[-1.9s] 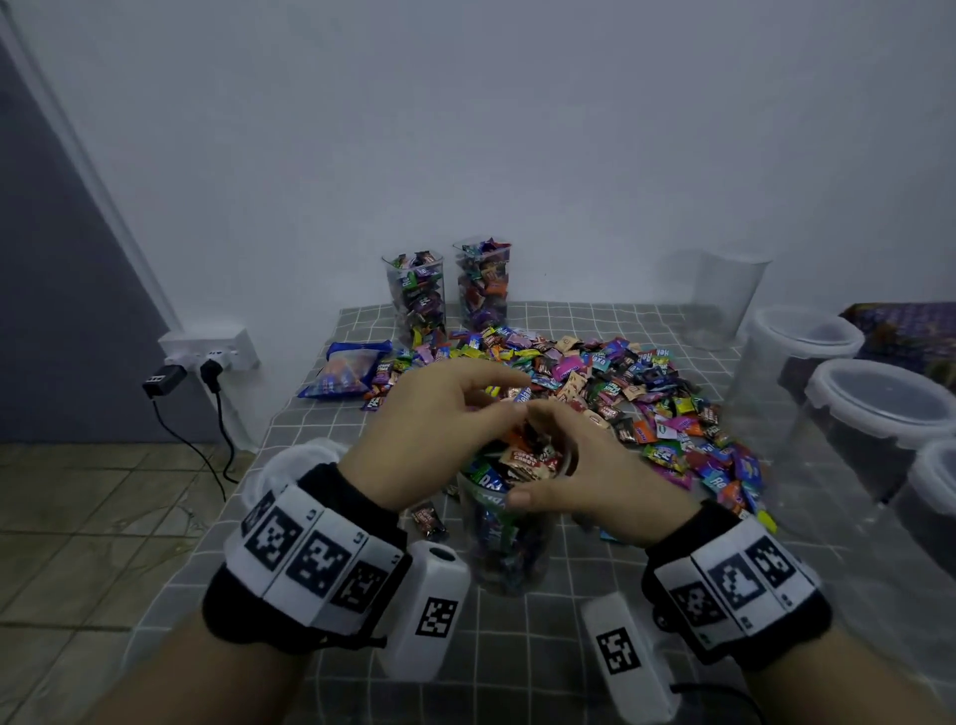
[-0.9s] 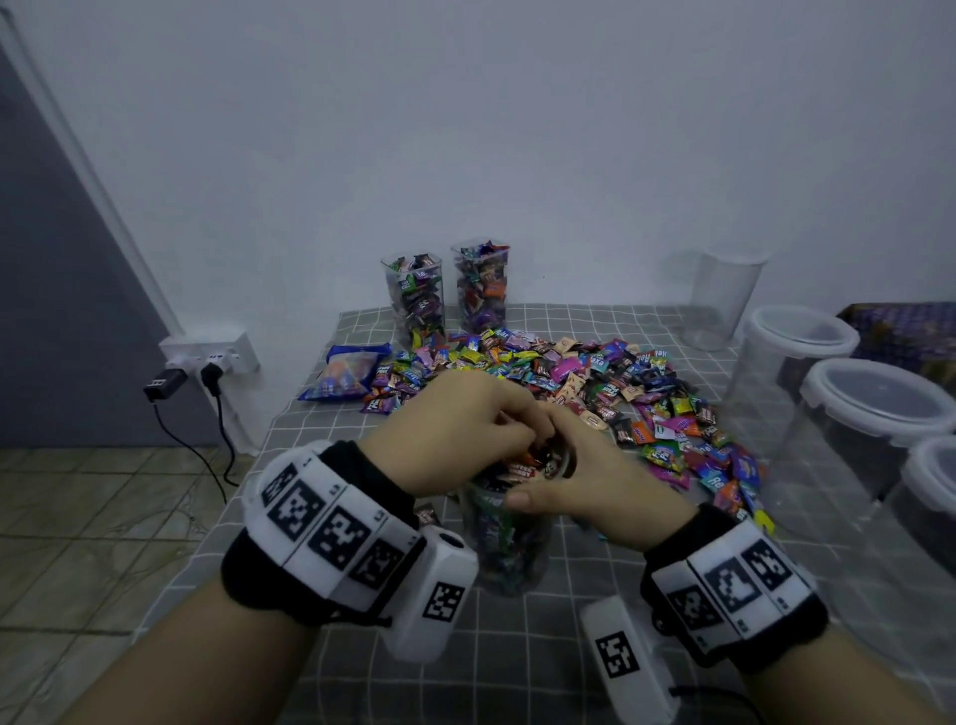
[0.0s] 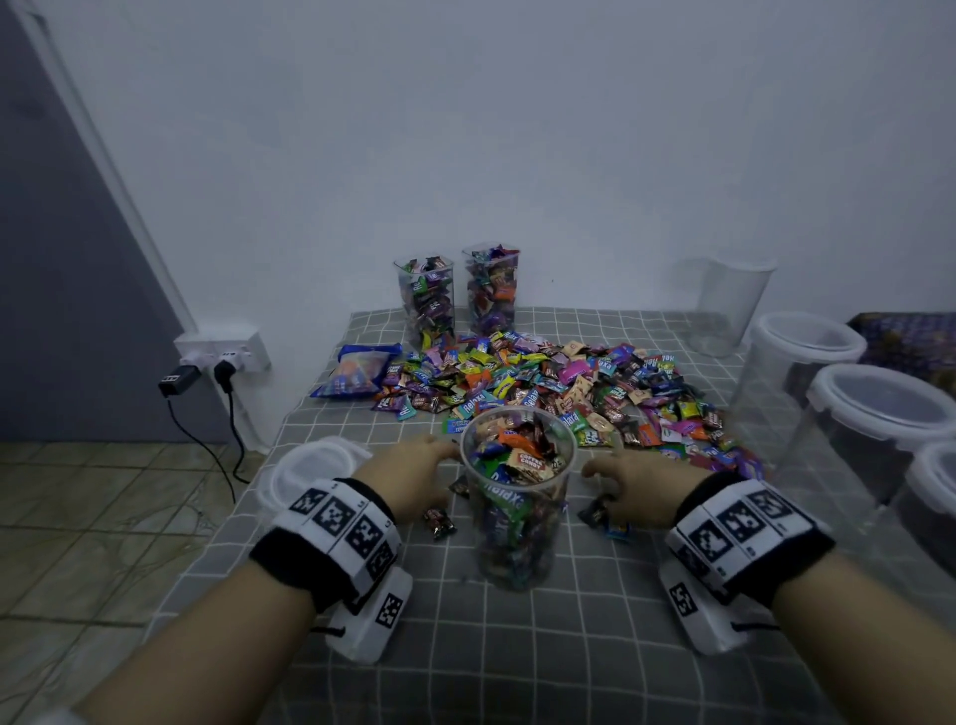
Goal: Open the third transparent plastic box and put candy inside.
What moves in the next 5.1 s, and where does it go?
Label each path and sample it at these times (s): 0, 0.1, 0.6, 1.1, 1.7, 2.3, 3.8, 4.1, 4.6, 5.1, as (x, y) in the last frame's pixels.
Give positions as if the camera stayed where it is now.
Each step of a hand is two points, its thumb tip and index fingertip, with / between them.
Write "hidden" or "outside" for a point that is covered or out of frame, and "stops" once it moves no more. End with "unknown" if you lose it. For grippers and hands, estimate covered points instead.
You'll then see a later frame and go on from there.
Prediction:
few brown-wrapped candies: (438, 522) (438, 522) (445, 522) (449, 520) (456, 511) (452, 502) (507, 404) (504, 427) (504, 427) hidden
few dark-wrapped candies: (597, 516) (597, 513) (596, 524) (597, 524) (593, 529) (592, 527) (537, 442) stops
left hand: (453, 495)/(469, 451) (438, 502)/(464, 455) (446, 496)/(465, 484) (449, 518)/(464, 500) (451, 515)/(466, 495) (432, 501)/(440, 500) (513, 405)/(535, 396) (505, 378)/(527, 360) (509, 366)/(539, 363) (547, 396)/(564, 391)
right hand: (600, 507)/(579, 469) (604, 517)/(574, 484) (602, 533)/(577, 504) (594, 520)/(579, 498) (600, 523)/(577, 500) (599, 520)/(576, 495) (520, 500)/(518, 408) (527, 496)/(520, 414) stops

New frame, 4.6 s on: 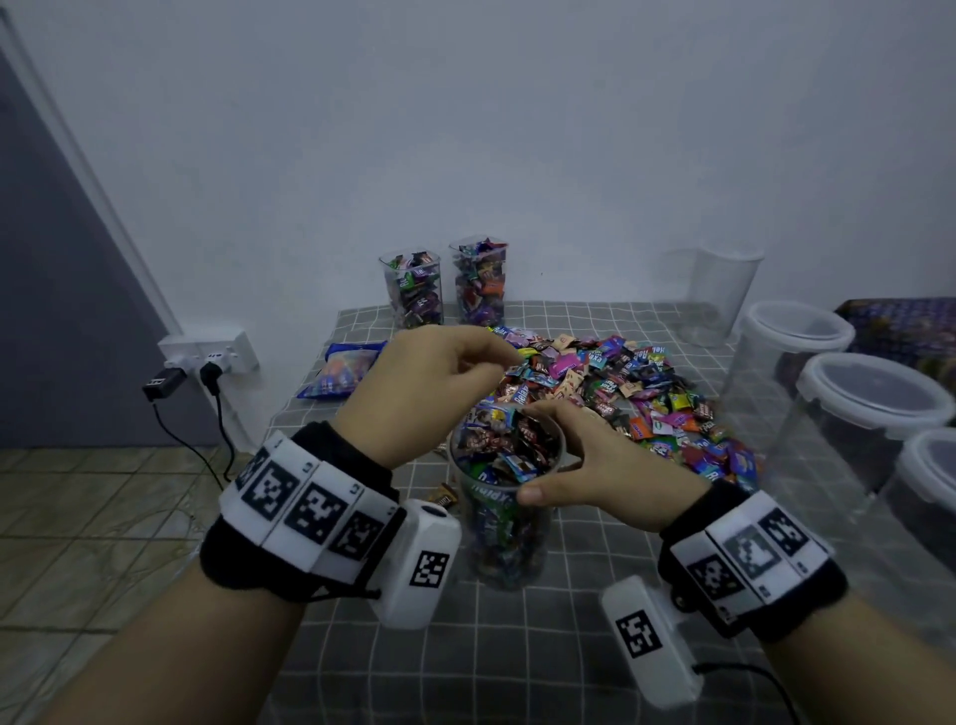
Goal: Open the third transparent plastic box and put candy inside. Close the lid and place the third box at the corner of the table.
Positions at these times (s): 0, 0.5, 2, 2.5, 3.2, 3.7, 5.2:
clear round plastic container: (506, 501) (508, 508) (505, 476) (521, 298) (547, 282) stops
left hand: (495, 363)/(525, 359) (534, 393)/(551, 387) (523, 494)/(499, 407) (555, 283)/(512, 254) (582, 264)/(531, 248) (547, 277)/(524, 279) (733, 270)/(678, 243)
right hand: (513, 494)/(506, 412) (515, 492)/(506, 409) (557, 497)/(574, 452) (557, 494)/(575, 450) (560, 494)/(578, 445) (565, 491)/(584, 440) (631, 440)/(653, 402)

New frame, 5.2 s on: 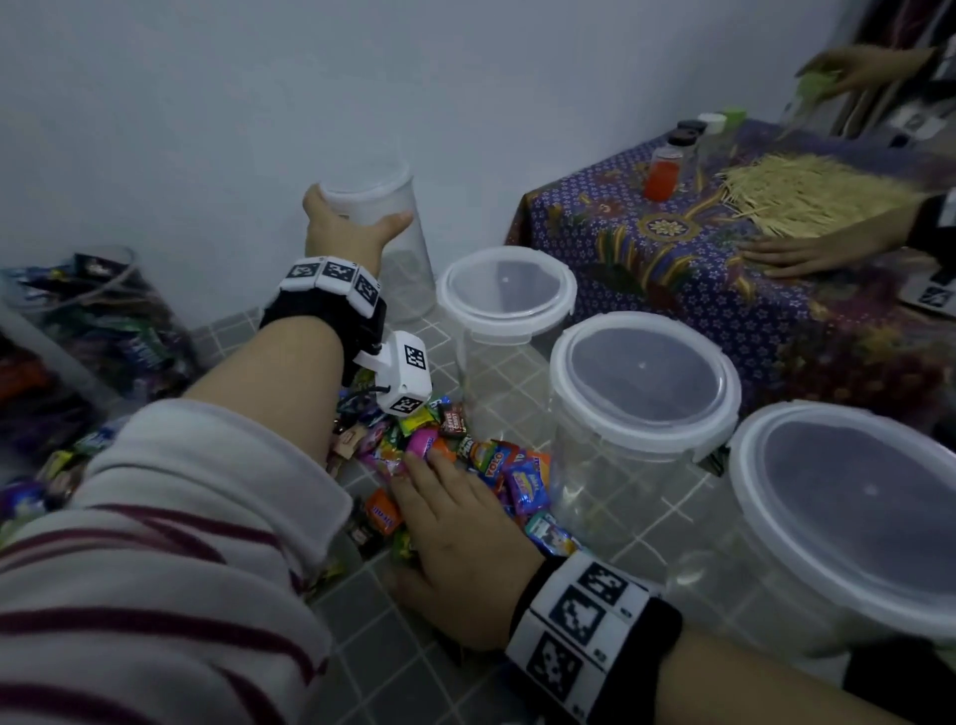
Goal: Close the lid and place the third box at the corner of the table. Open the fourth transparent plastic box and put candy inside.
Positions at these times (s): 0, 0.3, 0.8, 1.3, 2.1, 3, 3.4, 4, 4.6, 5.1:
clear round plastic container: (382, 247) (334, 228) hidden hidden hidden outside outside outside outside outside
round translucent clip-on lid: (363, 181) (293, 140) hidden hidden hidden hidden hidden hidden hidden hidden
left hand: (402, 209)/(317, 187) (362, 174)/(251, 152) (15, 533)/outside unknown
right hand: (378, 553)/(386, 457) (388, 557)/(387, 461) (385, 559)/(386, 463) (331, 593)/(351, 478) outside outside outside unknown

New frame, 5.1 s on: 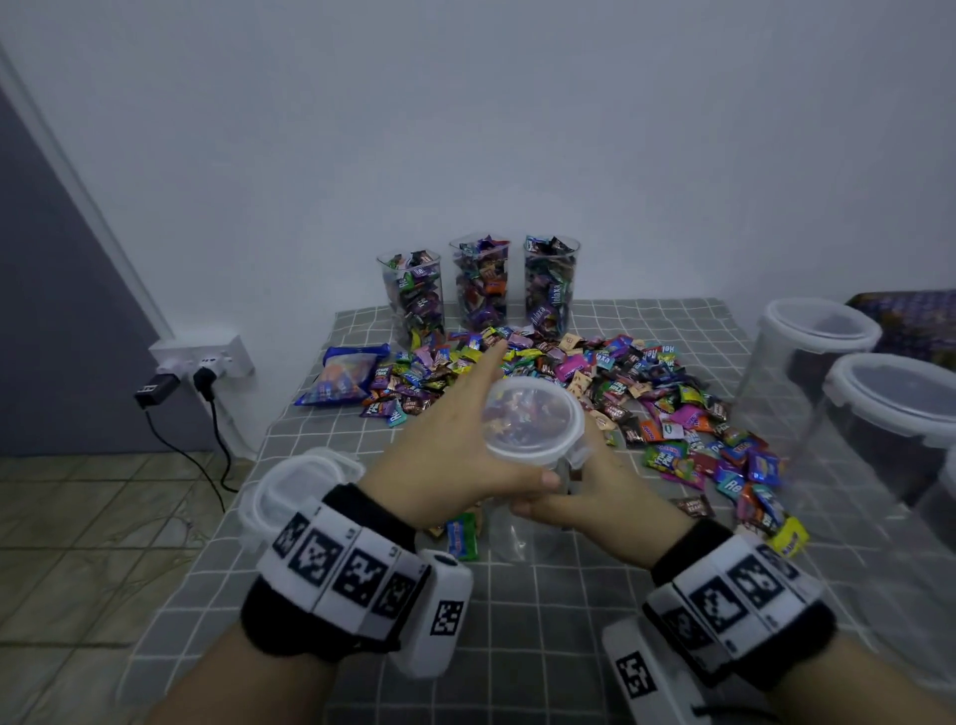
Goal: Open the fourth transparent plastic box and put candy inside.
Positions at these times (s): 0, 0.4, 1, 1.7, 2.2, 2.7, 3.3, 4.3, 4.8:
round translucent clip-on lid: (529, 419) (482, 353) (335, 480) (331, 470) stops
handful of candies with blue wrappers: hidden hidden hidden hidden hidden hidden (470, 392) (455, 378) (458, 336)
handful of candies with pink wrapper: hidden hidden hidden hidden hidden hidden (548, 375) (583, 376) (568, 322)
left hand: (567, 483)/(512, 329) (524, 413)/(455, 290) (362, 521)/(323, 426) (466, 533)/(477, 550) (481, 486)/(492, 491) (486, 392)/(482, 397) (495, 410)/(473, 368) (465, 364)/(450, 378) (473, 318)/(464, 332)
right hand: (510, 509)/(522, 405) (508, 502)/(534, 403) (507, 500)/(538, 409) (589, 516)/(577, 530) (574, 476)/(568, 492) (562, 382)/(548, 379) (530, 407)/(536, 366) (574, 382)/(567, 383) (556, 320)/(542, 319)

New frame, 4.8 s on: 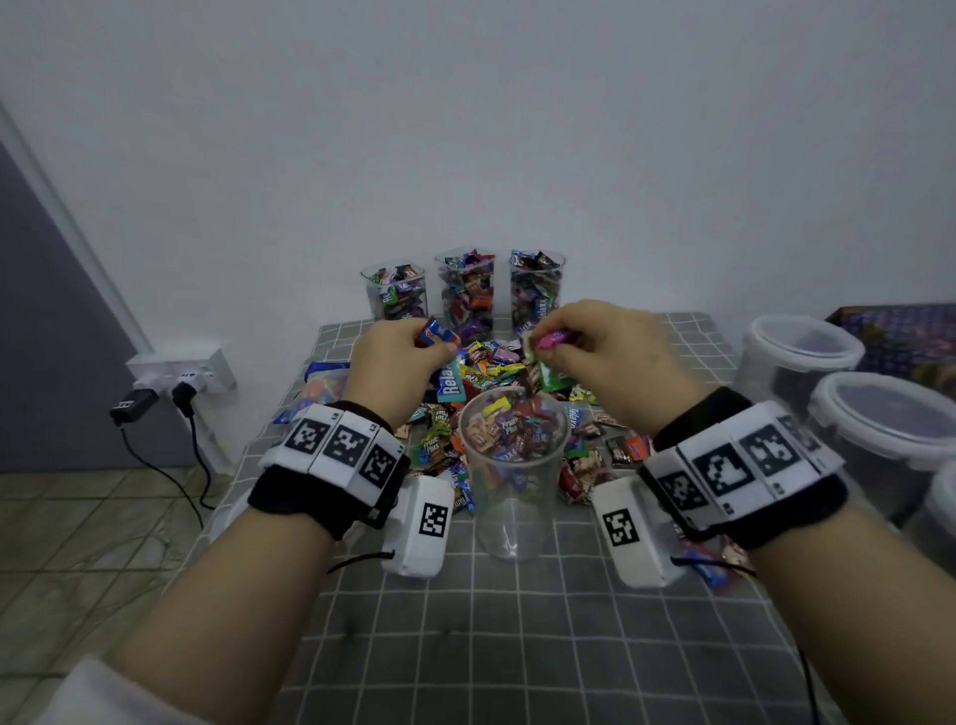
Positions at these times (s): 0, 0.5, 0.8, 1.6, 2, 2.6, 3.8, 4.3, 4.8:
handful of candies with blue wrappers: (442, 353) (443, 339) (459, 334) (512, 420) (513, 513) stops
handful of candies with pink wrapper: (550, 342) (513, 428) (511, 535) stops
handful of candies with purple wrapper: hidden hidden hidden hidden hidden (582, 460) (584, 449) (581, 339) (514, 380)
handful of candies with orange wrapper: hidden hidden hidden hidden hidden (458, 477) (440, 445) (438, 389) (440, 386)
left hand: (455, 336)/(447, 350) (456, 327)/(452, 337) (470, 318)/(473, 324) (542, 394)/(548, 377) (505, 370)/(522, 360) (476, 520)/(457, 451) (442, 441)/(441, 441) (454, 380)/(449, 372) (455, 380)/(458, 374)
right hand: (539, 339)/(524, 338) (497, 410)/(487, 391) (485, 441)/(528, 348) (487, 469)/(527, 386) (491, 468)/(527, 386) (569, 491)/(573, 410) (600, 450)/(583, 449) (603, 353)/(582, 352) (535, 383)/(518, 382)

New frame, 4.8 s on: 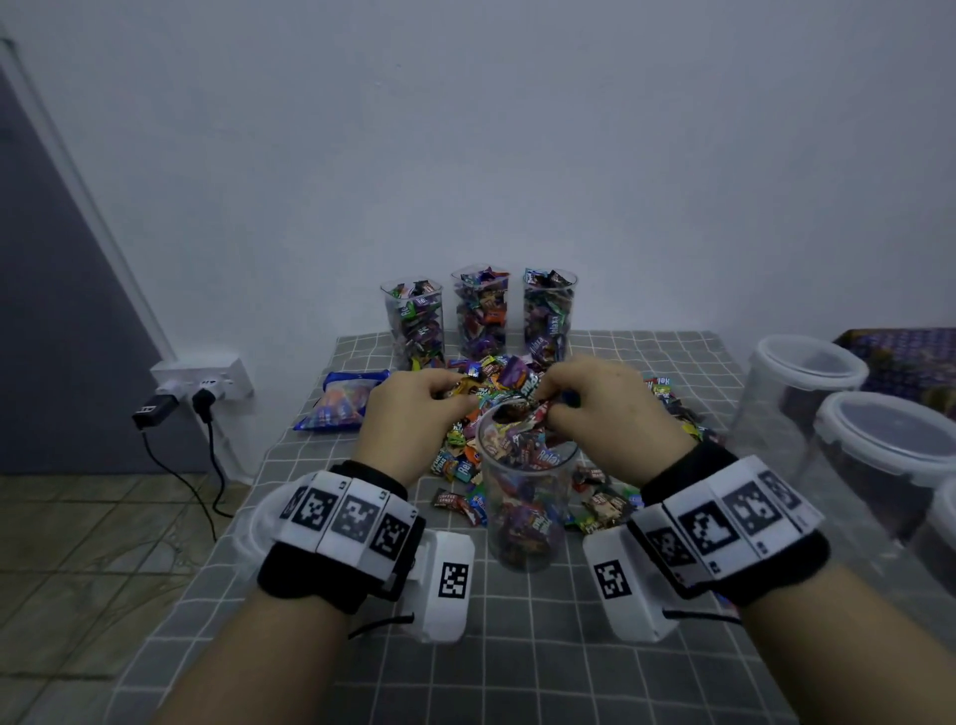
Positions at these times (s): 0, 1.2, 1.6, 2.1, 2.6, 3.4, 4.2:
handful of candies with orange wrapper: (459, 396) (532, 411) (528, 517) stops
bunch of colorful wrapped candies: hidden (770, 556) (770, 556) (744, 535) (722, 544) (652, 483) (602, 477)
left hand: (474, 391)/(477, 385) (563, 417)/(568, 382) (563, 411)/(566, 374) (553, 400)/(561, 395) (545, 397)/(554, 403) (456, 362)/(474, 358) (455, 438)/(416, 418)
right hand: (551, 395)/(534, 393) (518, 501)/(543, 420) (524, 520)/(545, 436) (684, 537)/(726, 502) (684, 556)/(717, 538) (639, 494)/(688, 468) (590, 516)/(578, 464)

